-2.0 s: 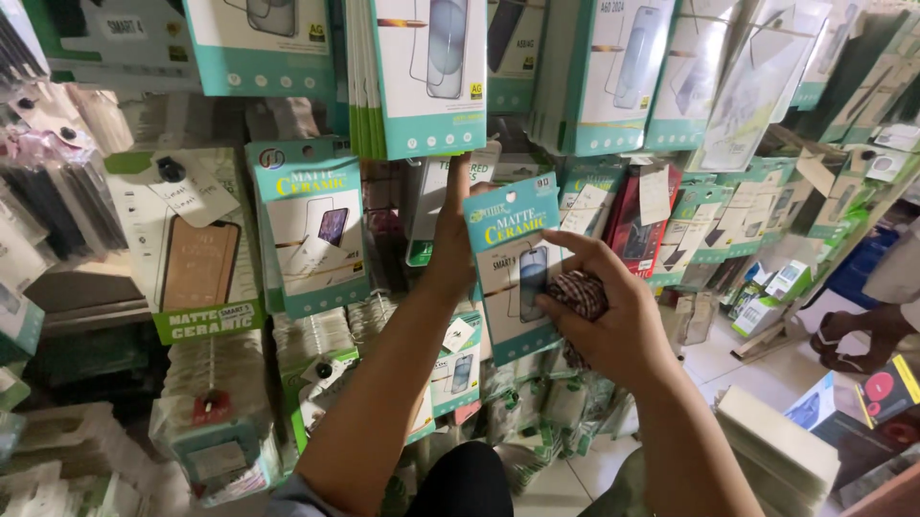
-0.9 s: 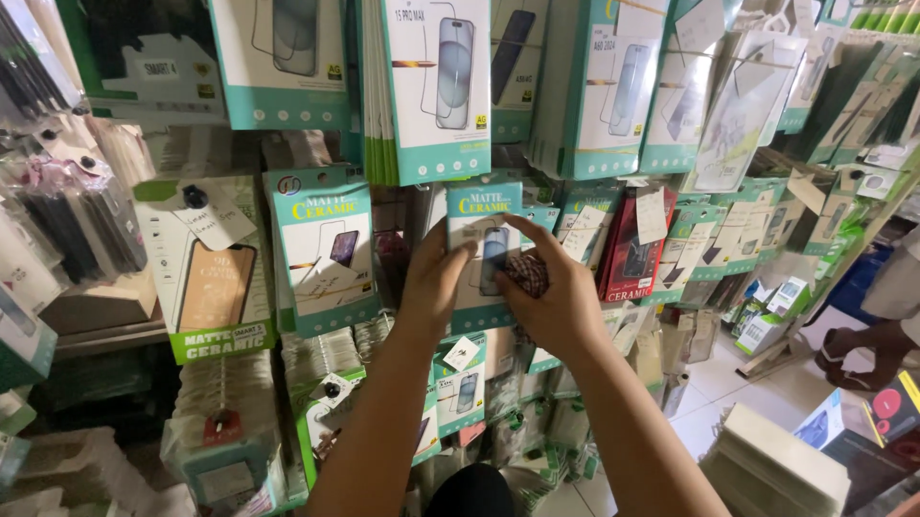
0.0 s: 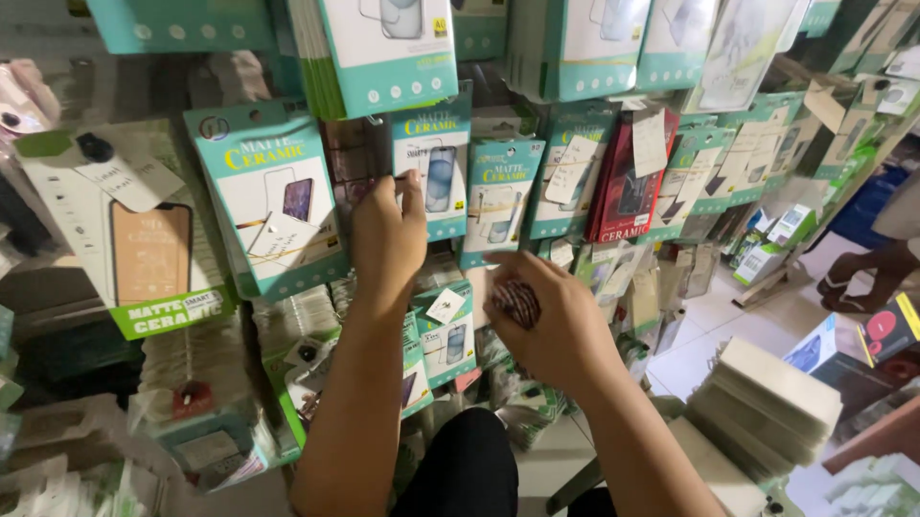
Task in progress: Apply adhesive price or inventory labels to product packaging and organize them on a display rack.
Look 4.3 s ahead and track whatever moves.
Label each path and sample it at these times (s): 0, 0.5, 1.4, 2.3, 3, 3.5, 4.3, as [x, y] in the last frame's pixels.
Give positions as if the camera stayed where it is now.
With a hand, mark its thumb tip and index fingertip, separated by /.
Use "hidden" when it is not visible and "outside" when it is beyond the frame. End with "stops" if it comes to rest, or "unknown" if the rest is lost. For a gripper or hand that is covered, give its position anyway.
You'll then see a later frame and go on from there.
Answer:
teal Matte Ceramic screen protector pack: [433, 168] [459, 170] hidden hidden hidden hidden hidden
red and white checkered cloth: [515, 302] [641, 415] [732, 479] [742, 473] [688, 475] [635, 451] [597, 482]
bundle of white and green screen protector packs: [707, 457] [707, 457] [707, 457] [725, 386] [669, 385] [612, 410] [578, 427]
thin rubber band: hidden hidden [703, 404] hidden hidden [589, 419] [564, 433]
left hand: [418, 178]/[412, 208] [469, 237]/[413, 197] [666, 389]/[656, 373] [670, 382]/[663, 369] [668, 450]/[658, 367] [583, 407]/[605, 413] [536, 415]/[577, 421]
right hand: [491, 314]/[485, 266] [619, 415]/[617, 380] [719, 459]/[750, 453] [737, 451]/[758, 437] [682, 444]/[683, 436] [626, 455]/[640, 436] [591, 493]/[593, 488]

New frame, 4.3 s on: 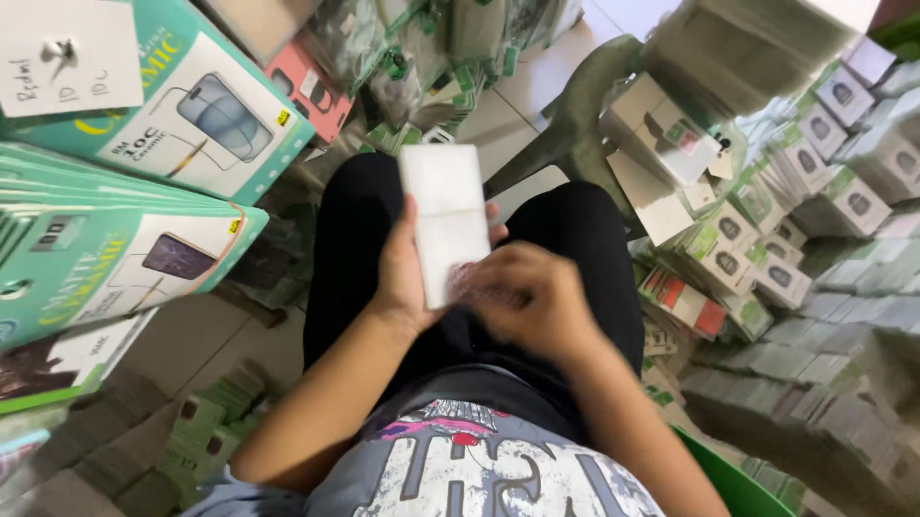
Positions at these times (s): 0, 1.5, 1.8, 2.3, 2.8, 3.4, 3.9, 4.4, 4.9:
red and white checkered cloth: [482, 284] [537, 213] [535, 224] [499, 252] [482, 257] [486, 270] [474, 264] [479, 269] [518, 236]
bundle of white and green screen protector packs: [446, 223] [500, 273] [492, 277] [476, 253] [451, 237] [456, 251] [464, 264] [466, 263] [491, 280]
left hand: [400, 194]/[467, 191] [478, 224]/[531, 263] [472, 230]/[521, 266] [464, 219]/[487, 216] [449, 212]/[475, 205] [411, 204]/[475, 214] [424, 214]/[481, 229] [436, 224]/[476, 220] [464, 238]/[514, 235]
right hand: [471, 299]/[474, 294] [519, 223]/[534, 218] [513, 229]/[532, 220] [449, 276]/[507, 222] [474, 269]/[490, 251] [472, 277]/[470, 271] [470, 272]/[501, 293] [466, 291]/[489, 297] [508, 246]/[509, 233]

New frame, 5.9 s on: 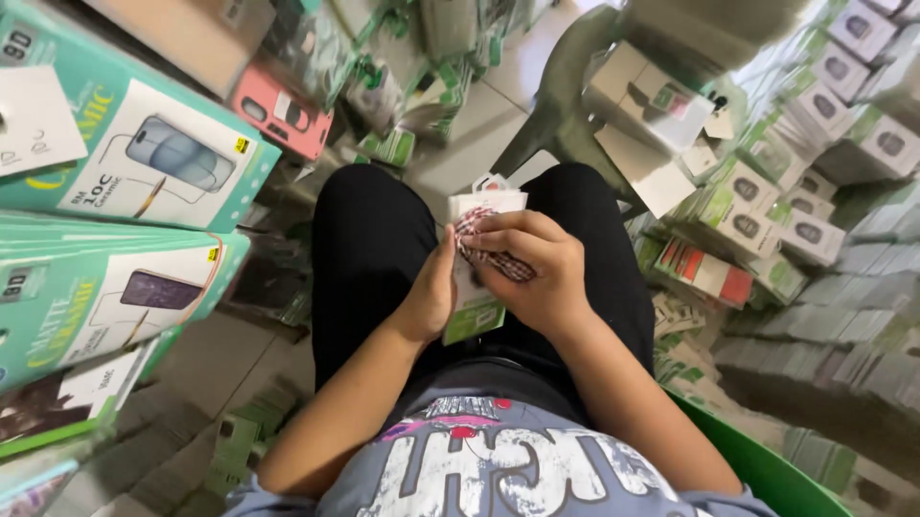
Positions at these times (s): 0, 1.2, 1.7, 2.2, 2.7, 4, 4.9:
red and white checkered cloth: [489, 244] [570, 252] [507, 257] [497, 286] [546, 253] [687, 194] [495, 192]
bundle of white and green screen protector packs: [480, 264] [429, 243] [457, 246] [420, 215] [423, 228] [448, 238] [467, 255]
thin rubber band: hidden hidden hidden [493, 220] [507, 257] hidden hidden
left hand: [455, 232]/[504, 218] [423, 263]/[442, 175] [477, 275]/[472, 191] [438, 207]/[422, 163] [397, 192]/[448, 170] [435, 215]/[466, 182] [457, 199]/[502, 201]
right hand: [471, 256]/[473, 245] [547, 247]/[566, 233] [471, 266]/[472, 263] [468, 303]/[475, 296] [517, 262]/[524, 252] [657, 181]/[664, 174] [486, 210]/[477, 172]

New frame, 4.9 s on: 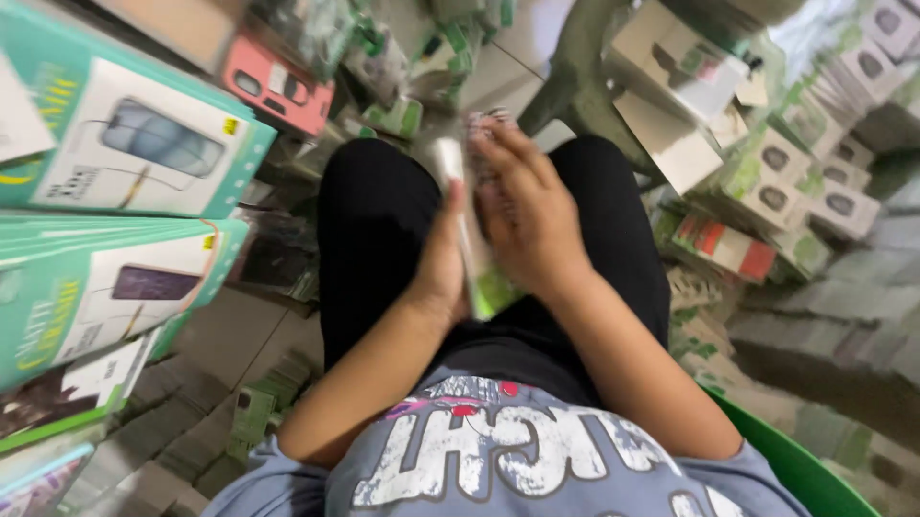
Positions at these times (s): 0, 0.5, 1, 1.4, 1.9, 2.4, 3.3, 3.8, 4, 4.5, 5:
red and white checkered cloth: [492, 161] [480, 225] [552, 189] [491, 189] [529, 201] [650, 195] [540, 216] [536, 175] [495, 239] [533, 188] [543, 226]
bundle of white and green screen protector packs: [469, 230] [446, 189] [448, 189] [465, 209] [456, 201] [455, 199] [483, 233] [482, 245] [500, 199] [475, 244] [470, 240]
left hand: [453, 171]/[503, 170] [430, 181]/[437, 163] [442, 180]/[442, 168] [483, 192]/[484, 176] [472, 192]/[446, 166] [447, 170]/[450, 163] [514, 261]/[486, 170] [519, 296]/[497, 195] [517, 281]/[508, 187] [497, 278]/[489, 185] [496, 274]/[475, 188]
right hand: [483, 181]/[471, 139] [430, 278]/[462, 174] [520, 203]/[542, 168] [483, 214]/[468, 169] [478, 224]/[507, 181] [597, 204]/[622, 174] [513, 227]/[530, 194] [547, 194]/[546, 181] [513, 249]/[499, 249] [542, 206]/[540, 198] [504, 263]/[509, 202]

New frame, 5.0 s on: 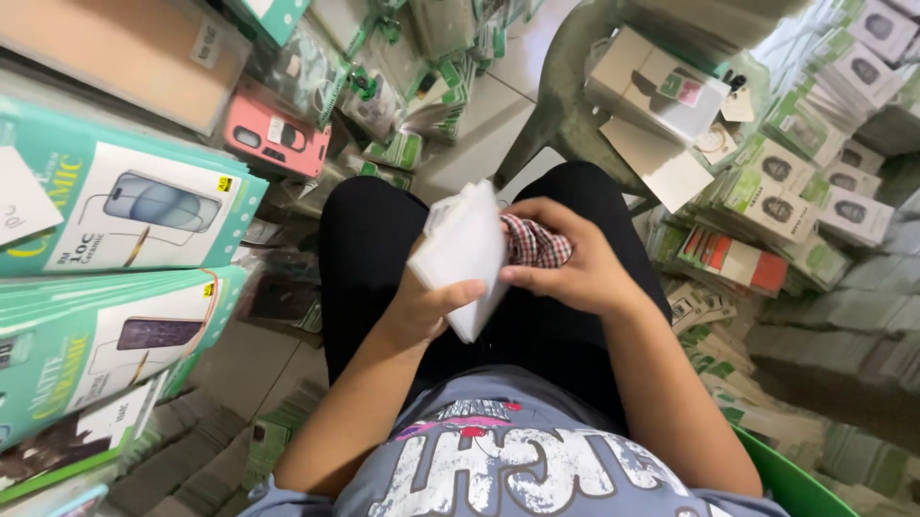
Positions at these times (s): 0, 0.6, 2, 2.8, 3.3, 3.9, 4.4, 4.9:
red and white checkered cloth: [535, 243] [544, 238] [519, 219] [526, 222] [552, 248] [484, 312] hidden hidden
bundle of white and green screen protector packs: [463, 258] [474, 264] [478, 222] [493, 267] [479, 242] [432, 257] [385, 219] [268, 193]
left hand: [488, 292]/[467, 208] [487, 258]/[473, 208] [488, 306]/[495, 227] [500, 315]/[512, 250] [475, 219]/[381, 142] [458, 257]/[421, 186] [380, 246]/[338, 190] [165, 325]/[138, 258]
right hand: [498, 281]/[501, 220] [499, 268]/[519, 224] [510, 225]/[520, 228] [518, 210]/[532, 229] [517, 253]/[519, 234] [454, 333]/[464, 275] unknown

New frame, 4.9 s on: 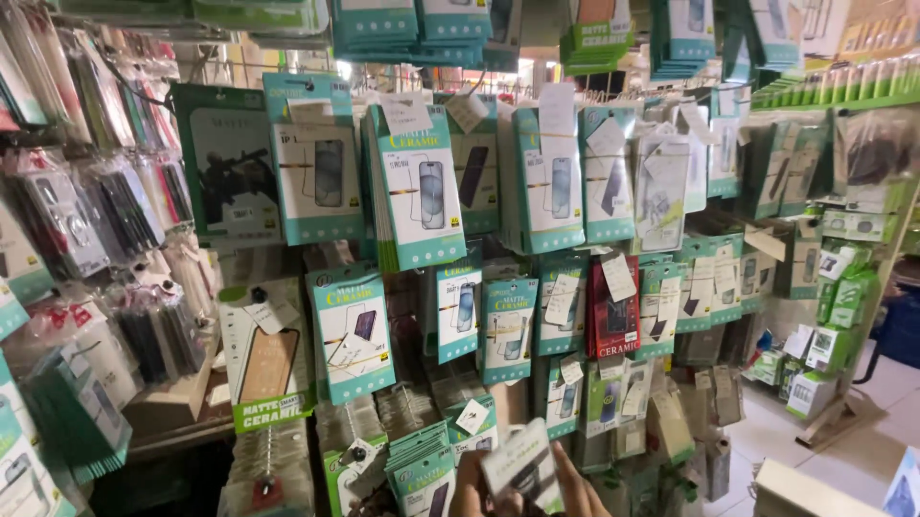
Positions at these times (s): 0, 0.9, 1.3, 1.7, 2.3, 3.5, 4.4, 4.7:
red and white checkered cloth: hidden [554, 373] [517, 332] [504, 335] [495, 399] [559, 454] [563, 475] [564, 482]
bundle of white and green screen protector packs: [523, 471] [537, 356] [501, 313] [495, 320] [461, 307] [450, 276] hidden hidden
left hand: [512, 485]/[501, 463] [503, 323]/[471, 269] [468, 284]/[477, 249] [457, 286]/[473, 266] [457, 310]/[450, 315] [442, 294]/[418, 274] [441, 290]/[433, 280] unknown
right hand: [548, 491]/[557, 449] [512, 394]/[559, 350] [482, 358]/[533, 319] [472, 362]/[524, 324] [474, 412]/[504, 357] [544, 461]/[544, 428] [548, 484]/[542, 449] [550, 487]/[546, 458]

